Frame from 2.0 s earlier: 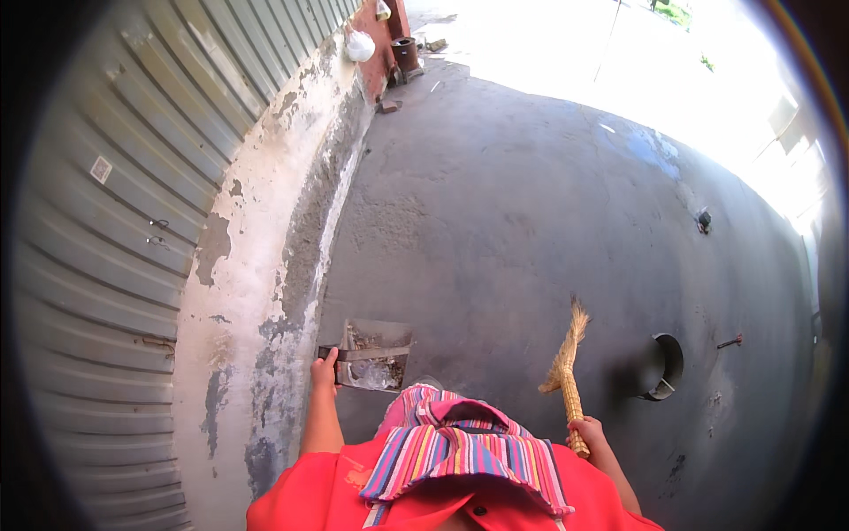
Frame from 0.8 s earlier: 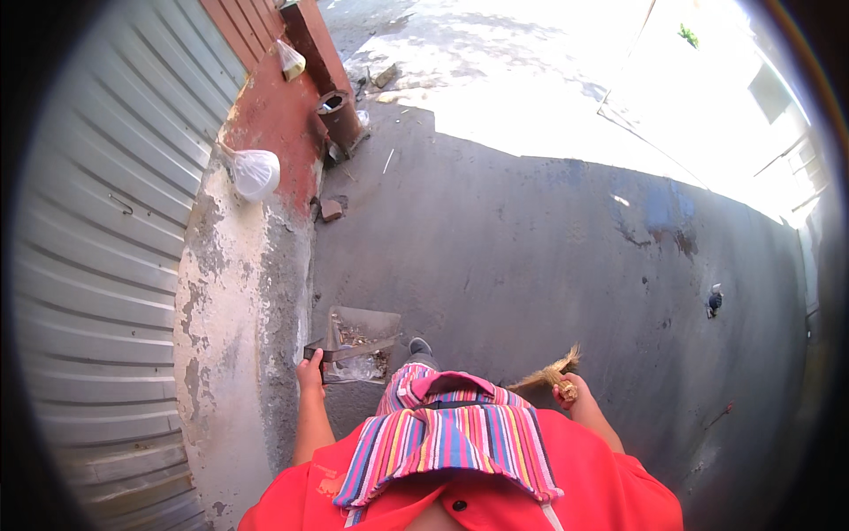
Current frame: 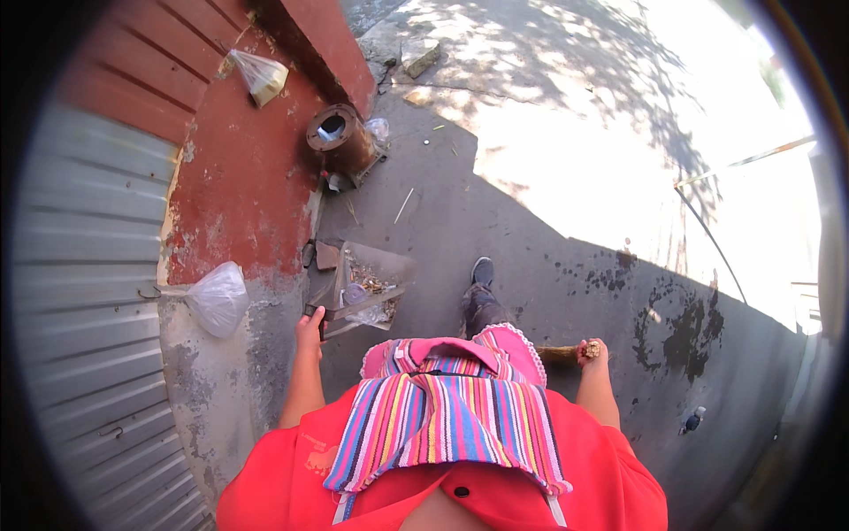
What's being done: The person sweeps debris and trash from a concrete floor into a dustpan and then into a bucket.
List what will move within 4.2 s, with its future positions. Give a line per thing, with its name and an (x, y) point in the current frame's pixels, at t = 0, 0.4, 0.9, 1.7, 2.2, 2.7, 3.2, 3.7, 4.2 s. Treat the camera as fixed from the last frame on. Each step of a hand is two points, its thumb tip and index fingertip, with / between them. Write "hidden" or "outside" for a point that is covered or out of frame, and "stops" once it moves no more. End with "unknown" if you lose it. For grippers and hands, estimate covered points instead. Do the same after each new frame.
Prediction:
straw hand broom: (564, 353) (527, 186) (449, 104) (464, 43) (448, 53) (425, 58) (437, 64) (428, 86) (402, 68)
metal dustpan with tall handle: (366, 289) (376, 212) (368, 165) (387, 131) (400, 127) (391, 143) (398, 163) stops
crumpled clear plastic bag: (378, 130) (378, 130) (378, 130) (378, 130) (378, 130) (378, 130) (378, 130) (377, 138) (452, 159)
left hand: (319, 310)/(321, 322) (329, 245)/(332, 256) (337, 200)/(340, 209) (365, 157)/(375, 171) (388, 156)/(398, 166) (395, 173)/(406, 179) (402, 196)/(415, 200) stops
right hand: (589, 337)/(588, 341) (491, 190)/(495, 192) (481, 116)/(480, 119) (512, 40)/(506, 42) (495, 56)/(489, 55) (470, 56)/(461, 55) (494, 41)/(476, 42) (482, 60)/(471, 64) (441, 56)/(433, 57)

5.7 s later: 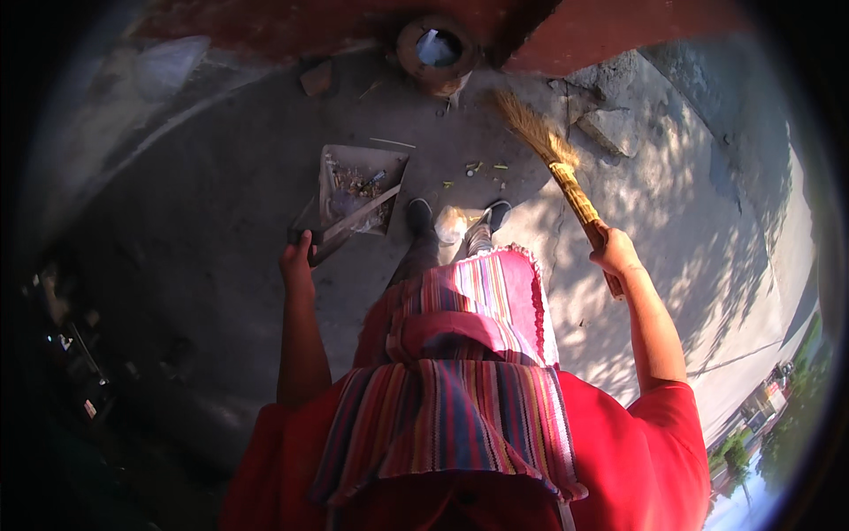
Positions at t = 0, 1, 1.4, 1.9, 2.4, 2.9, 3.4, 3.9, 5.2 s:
straw hand broom: (564, 179) (486, 200) (424, 127) (410, 115) (460, 152) (422, 129) (372, 180) (470, 161) (477, 256)
metal dustpan with tall handle: (359, 191) (351, 197) (343, 197) (342, 194) (346, 192) (352, 211) (364, 241) (357, 222) (346, 214)
crumpled clear plastic bag: (452, 223) (452, 223) (452, 223) (452, 223) (452, 223) (452, 223) (452, 223) hidden (472, 230)
left hand: (307, 231)/(311, 241) (309, 235)/(314, 243) (315, 235)/(321, 245) (313, 241)/(319, 247) (312, 247)/(317, 251) (317, 256)/(324, 263) (329, 275)/(334, 283) (322, 262)/(327, 268) (295, 236)/(296, 242)
right hand: (593, 250)/(594, 224) (529, 265)/(532, 251) (477, 191)/(475, 174) (458, 153)/(448, 142) (526, 185)/(515, 167) (470, 156)/(469, 146) (408, 180)/(416, 181) (527, 192)/(534, 196) (533, 300)/(540, 298)

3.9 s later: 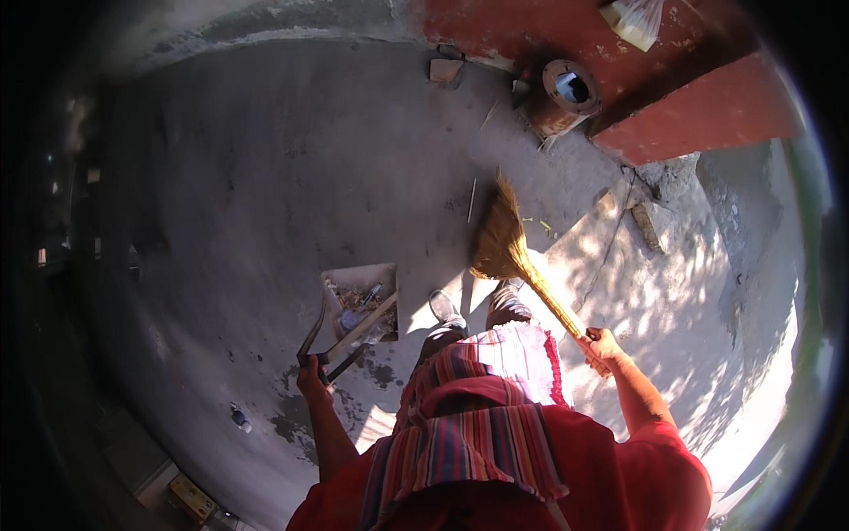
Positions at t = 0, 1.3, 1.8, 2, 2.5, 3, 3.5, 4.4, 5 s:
straw hand broom: (523, 265) (507, 406) (542, 425) (510, 419) (456, 409) (442, 422) (393, 405) (388, 401) (358, 395)
metal dustpan with tall handle: (359, 305) (368, 368) (408, 377) (407, 338) (377, 287) (370, 282) (353, 275) (331, 269) (308, 264)
crumpled clear plastic bag: hidden (509, 375) (547, 378) (526, 369) (469, 343) (396, 315) hidden hidden hidden
thin white stick: (472, 199) (472, 199) (472, 199) (472, 199) (472, 199) (428, 307) hidden hidden hidden
left hand: (310, 357)/(315, 359) (292, 394)/(290, 392) (335, 402)/(329, 392) (361, 357)/(348, 346) (362, 312)/(350, 296) (370, 308)/(359, 284) (369, 321)/(358, 301) (346, 304)/(335, 292) (310, 302)/(299, 283)
right hand: (580, 337)/(582, 338) (546, 451)/(552, 445) (568, 483)/(576, 474) (507, 528)/(524, 518) (405, 466)/(420, 449) (410, 514)/(436, 495) (382, 486)/(388, 463) (429, 518)/(439, 497) (381, 492)/(391, 473)

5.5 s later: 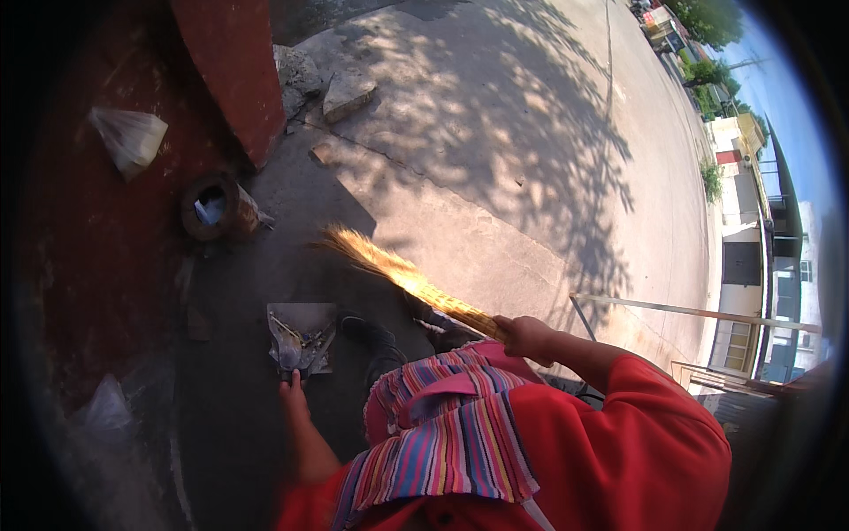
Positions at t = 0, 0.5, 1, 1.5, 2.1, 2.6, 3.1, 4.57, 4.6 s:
straw hand broom: (422, 288) (525, 339) (547, 424) (488, 497) (489, 526) outside outside outside outside
metal dustpan with tall handle: (301, 339) (348, 312) (496, 290) (581, 381) (584, 468) (580, 500) outside outside outside
crumpled clear plastic bag: (291, 350) (302, 321) (421, 265) (552, 336) (574, 436) (574, 477) (579, 515) outside outside
left hand: (295, 371)/(296, 372) (300, 321)/(301, 334) (490, 262)/(473, 262) (602, 350)/(590, 347) (611, 450)/(606, 446) (597, 490)/(595, 489) (598, 525)/(596, 524) outside outside
right hand: (512, 347)/(503, 326) (533, 399)/(535, 389) (519, 470)/(520, 465) (455, 511)/(451, 512) outside outside outside outside outside

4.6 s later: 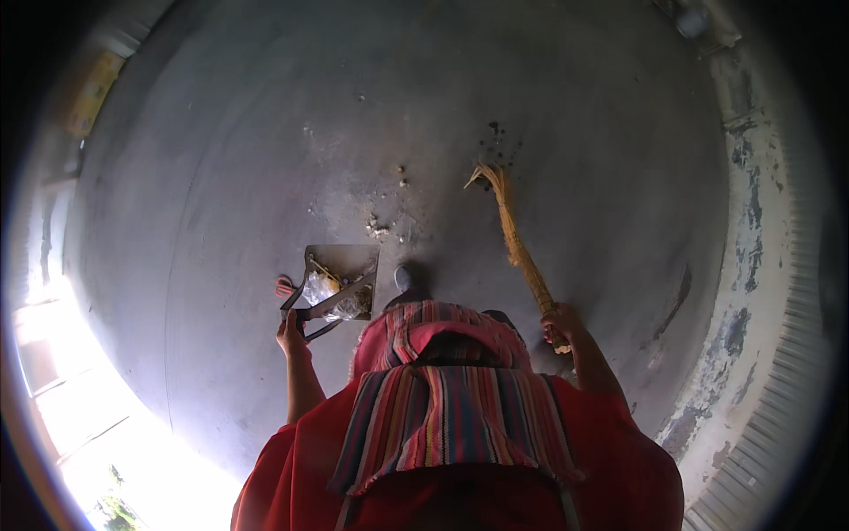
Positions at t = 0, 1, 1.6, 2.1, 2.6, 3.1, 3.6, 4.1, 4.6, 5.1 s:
straw hand broom: (520, 252) (481, 142) (424, 76) (348, 41) (289, 93) (286, 194) (331, 217) (338, 265) (370, 313) (349, 234)
metal dustpan with tall handle: (338, 283) (363, 187) (328, 197) (288, 223) (284, 227) (326, 268) (365, 271) (387, 274) (403, 271) (400, 272)
crumpled clear plastic bag: (324, 288) (343, 198) (316, 210) (280, 240) (283, 245) (327, 277) (372, 280) (394, 279) (412, 274) (409, 276)
left hand: (290, 307)/(298, 314) (296, 261)/(309, 269) (303, 271)/(311, 273) (286, 300)/(295, 299) (306, 287)/(313, 284) (355, 294)/(359, 290) (388, 277)/(391, 274) (414, 267)/(416, 266) (427, 263)/(429, 261) (427, 267)/(430, 266)
right hand: (547, 321)/(551, 308) (561, 194)/(555, 170) (451, 131)/(456, 113) (418, 39)/(413, 29) (333, 98)/(326, 90) (313, 146)/(300, 152) (351, 177)/(341, 183) (335, 221)/(334, 230) (360, 285)/(361, 283) (338, 192)/(340, 191)

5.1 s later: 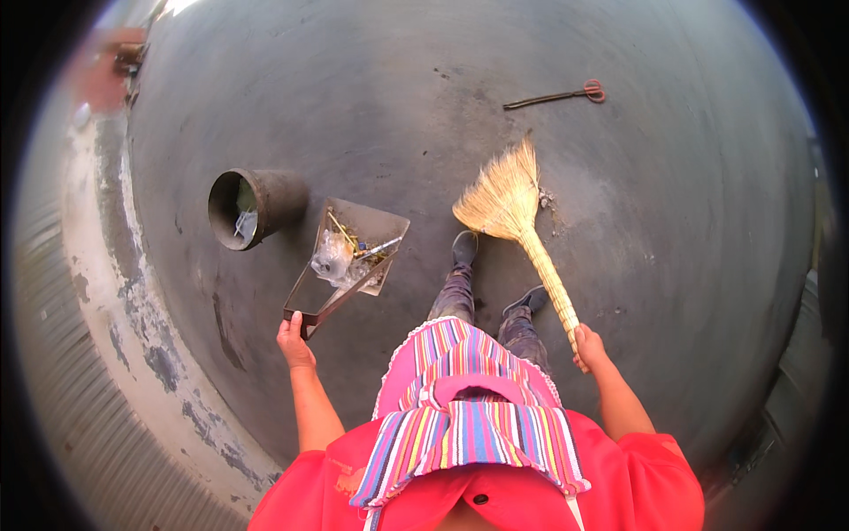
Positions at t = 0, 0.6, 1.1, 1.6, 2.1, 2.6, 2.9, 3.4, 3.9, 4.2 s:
straw hand broom: (528, 239) (433, 235) (635, 268) (658, 377) (766, 417) (689, 450) (701, 403) (688, 358) (686, 302) (643, 298)
metal dustpan with tall handle: (358, 248) (335, 244) (348, 275) (418, 380) (561, 503) (587, 146) (584, 138) (572, 130) (574, 131) (559, 114)
crumpled clear plastic bag: (333, 258) (306, 250) (318, 291) (361, 404) (473, 519) (566, 106) (565, 99) (546, 91) stops
small pile of pale scraps: (545, 200) (545, 200) (545, 200) (545, 200) (545, 200) (545, 200) (545, 200) (707, 159) (657, 181) hidden
left hand: (294, 313)/(298, 312) (198, 338)/(206, 324) (186, 392)/(195, 378) (109, 469)/(121, 455) (139, 521)/(165, 508) (569, 192)/(516, 178) (586, 177)/(541, 160) (592, 175)/(546, 159) stops
right hand: (575, 329)/(573, 326) (491, 286)/(494, 273) (672, 360)/(677, 342) (732, 398)/(730, 377) unknown

